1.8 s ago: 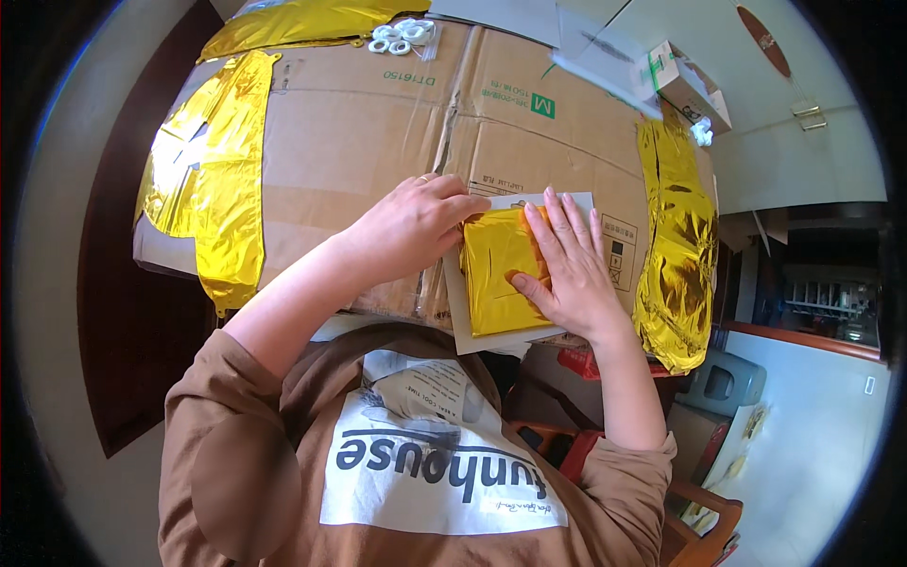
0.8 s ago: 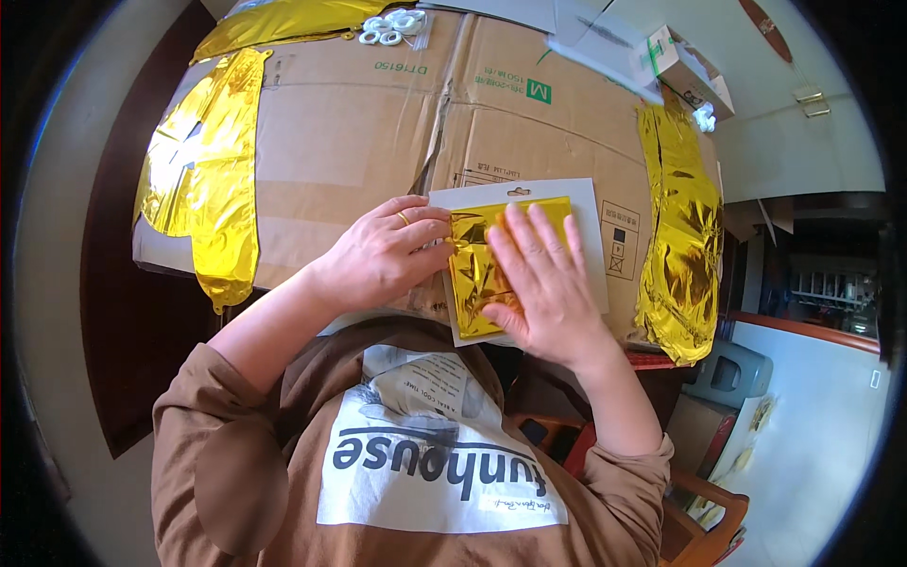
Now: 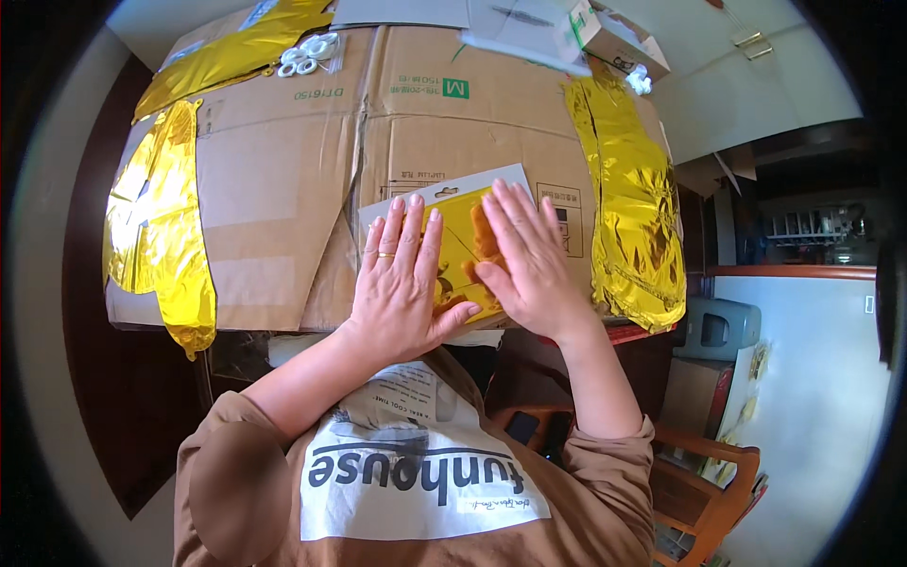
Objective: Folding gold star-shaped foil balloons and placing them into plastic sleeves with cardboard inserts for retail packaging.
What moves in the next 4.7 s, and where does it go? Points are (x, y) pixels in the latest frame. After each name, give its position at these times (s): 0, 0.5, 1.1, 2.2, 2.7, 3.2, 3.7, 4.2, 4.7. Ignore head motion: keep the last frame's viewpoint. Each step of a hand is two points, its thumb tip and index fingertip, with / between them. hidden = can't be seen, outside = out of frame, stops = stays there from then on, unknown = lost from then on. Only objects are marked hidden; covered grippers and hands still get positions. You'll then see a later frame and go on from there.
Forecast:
folded gold foil balloon: (453, 262) (460, 258) (457, 253) (457, 253) (457, 253) (457, 253) (454, 268) (473, 340) (478, 282)
grey cardboard insert with hang hole: (451, 255) (453, 251) (459, 253) (459, 253) (459, 253) (459, 253) (460, 270) (477, 333) (481, 281)
clear plastic sleeve with warning text: hidden hidden hidden (503, 11) (495, 98) (482, 112) (473, 118) (474, 150) (473, 182)
left hand: (475, 306)/(432, 215) (470, 304)/(430, 216) (459, 284)/(441, 189) (463, 78)/(473, 42) (453, 116)/(476, 99) (437, 108)/(442, 100) (432, 125)/(436, 118) (433, 184)/(432, 177) (423, 220)/(431, 213)
right hand: (482, 266)/(493, 197) (491, 245)/(508, 181) (513, 265)/(538, 222) (532, 33)/(537, 40) (499, 106)/(506, 100) (517, 295)/(553, 250) (477, 331)/(466, 317) (535, 370)/(528, 352) (515, 327)/(513, 318)

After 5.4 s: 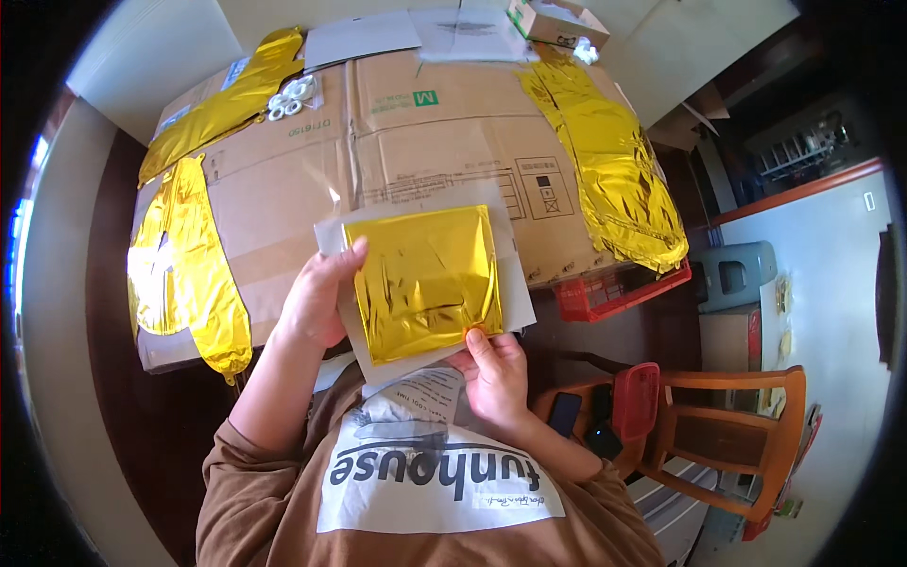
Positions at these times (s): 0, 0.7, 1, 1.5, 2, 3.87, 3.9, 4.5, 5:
folded gold foil balloon: (424, 282) (427, 363) (422, 297) (433, 280) (430, 275) (425, 240) stops
grey cardboard insert with hang hole: (425, 286) (425, 358) (414, 292) (432, 289) (432, 292) (425, 247) (428, 244) (423, 231) (423, 231)
clear plastic sleeve with warning text: (414, 248) (430, 361) (420, 298) (434, 286) (435, 286) (427, 251) (430, 248) (427, 237) (425, 236)
left hand: (358, 244)/(378, 230) (355, 438)/(362, 368) (376, 382)/(327, 289) (384, 348)/(344, 279) (392, 378)/(359, 293) (394, 326)/(384, 302) (399, 320)/(395, 296) (397, 311)/(395, 300) (402, 315)/(396, 305)
right hand: (474, 330)/(462, 321) (513, 382)/(497, 378) (510, 300)/(496, 287) (489, 329)/(509, 268) (490, 335)/(507, 271) (500, 293)/(509, 303) (500, 290)/(510, 300) (439, 327)/(435, 287) (430, 341)/(434, 291)

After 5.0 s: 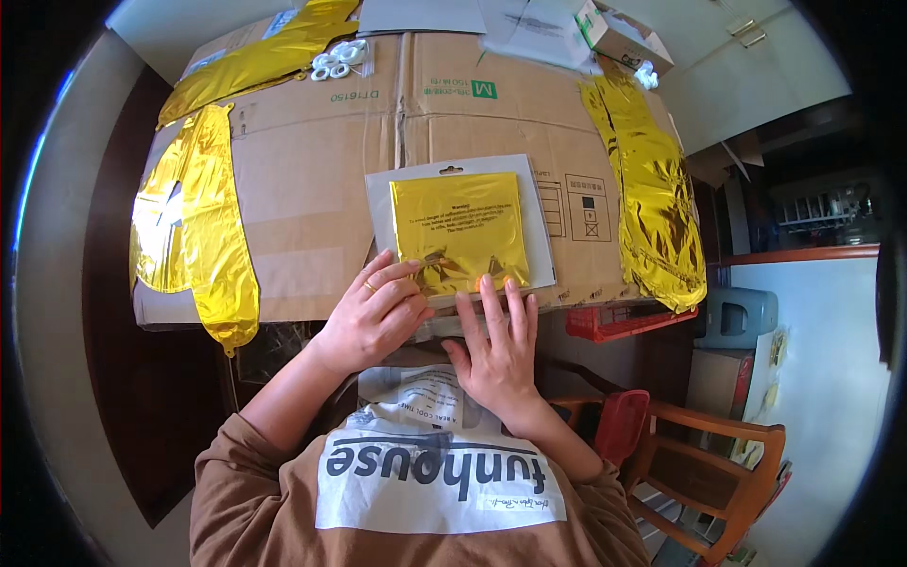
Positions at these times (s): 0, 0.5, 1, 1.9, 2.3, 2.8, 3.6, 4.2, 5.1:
left hand: (425, 312)/(421, 302) (423, 313)/(421, 302) (423, 320)/(431, 297) (431, 315)/(430, 293) (432, 317)/(432, 295) (437, 321)/(438, 297) (454, 295)/(460, 287) (451, 298)/(458, 290) (502, 296)/(529, 279)
right hand: (446, 343)/(461, 294) (463, 342)/(472, 296) (520, 330)/(523, 311) (407, 82)/(409, 84) (370, 67)/(393, 67) (561, 212)/(565, 208) (536, 279)/(545, 272) (536, 293)/(546, 262) (545, 303)/(552, 288)

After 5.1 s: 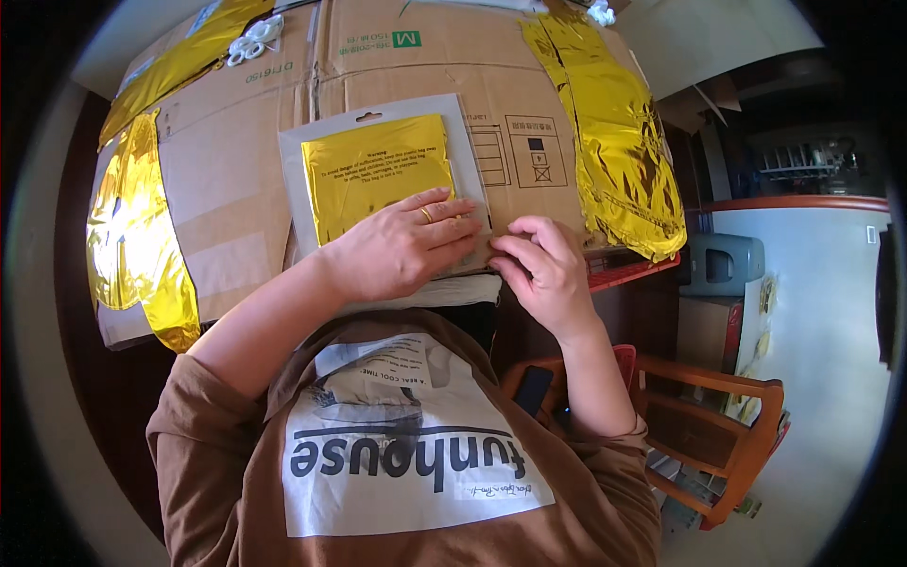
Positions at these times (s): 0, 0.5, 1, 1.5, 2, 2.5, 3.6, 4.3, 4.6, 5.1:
folded gold foil balloon: (380, 181) (378, 184) (379, 182) (373, 185) (380, 193) (380, 193) (384, 202) (412, 202) (468, 157) (479, 154)
grey cardboard insert with hang hole: (384, 181) (384, 183) (384, 182) (379, 185) (382, 190) (382, 190) (386, 198) (416, 197) (470, 155) (476, 152)
clear plastic sleeve with warning text: (384, 184) (384, 186) (384, 185) (379, 188) (382, 193) (382, 193) (386, 201) (416, 197) (470, 155) (476, 152)
left hand: (444, 260)/(472, 237) (439, 263)/(472, 243) (438, 262)/(471, 242) (453, 285)/(470, 264) (244, 364)/(240, 358) (207, 337)/(201, 341) (323, 309)/(329, 280) (298, 290)/(287, 299) (345, 301)/(333, 298) (418, 250)/(439, 188)
right hand: (497, 262)/(501, 244) (502, 272)/(510, 265) (495, 280)/(503, 274) (486, 283)/(494, 273) (491, 289)/(489, 262) (503, 282)/(503, 254) (473, 279)/(470, 246) (492, 253)/(506, 257) (510, 241)/(526, 246) (507, 244)/(530, 249)

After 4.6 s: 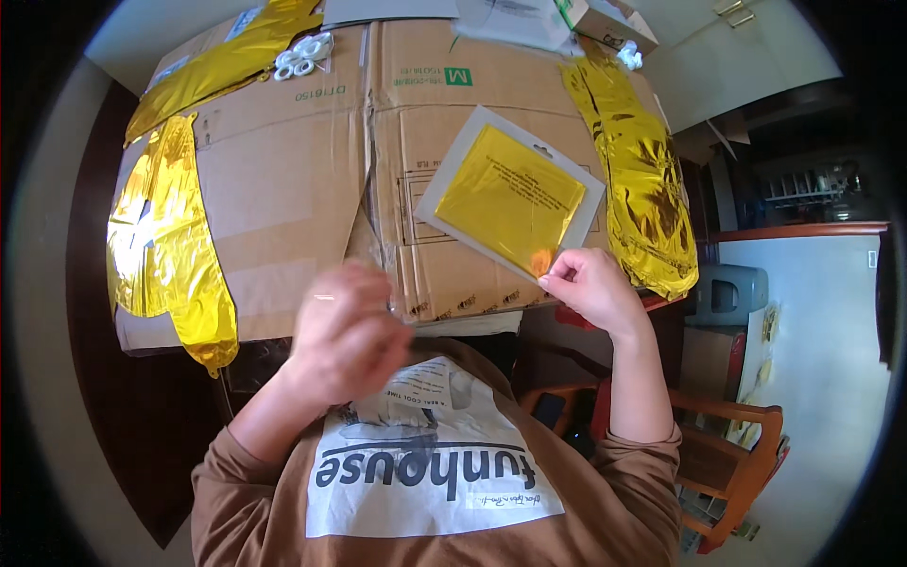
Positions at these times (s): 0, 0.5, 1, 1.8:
folded gold foil balloon: (510, 198) (523, 197) (518, 194) (491, 270)
grey cardboard insert with hang hole: (510, 196) (519, 194) (516, 191) (488, 269)
clear plastic sleeve with warning text: (510, 196) (519, 194) (517, 191) (488, 269)
left hand: (397, 332)/(389, 330) (463, 286)/(485, 228) (459, 291)/(484, 233) (422, 328)/(437, 298)
right hand: (544, 280)/(557, 284) (542, 283)/(561, 287) (489, 285)/(528, 222) (563, 325)/(586, 305)

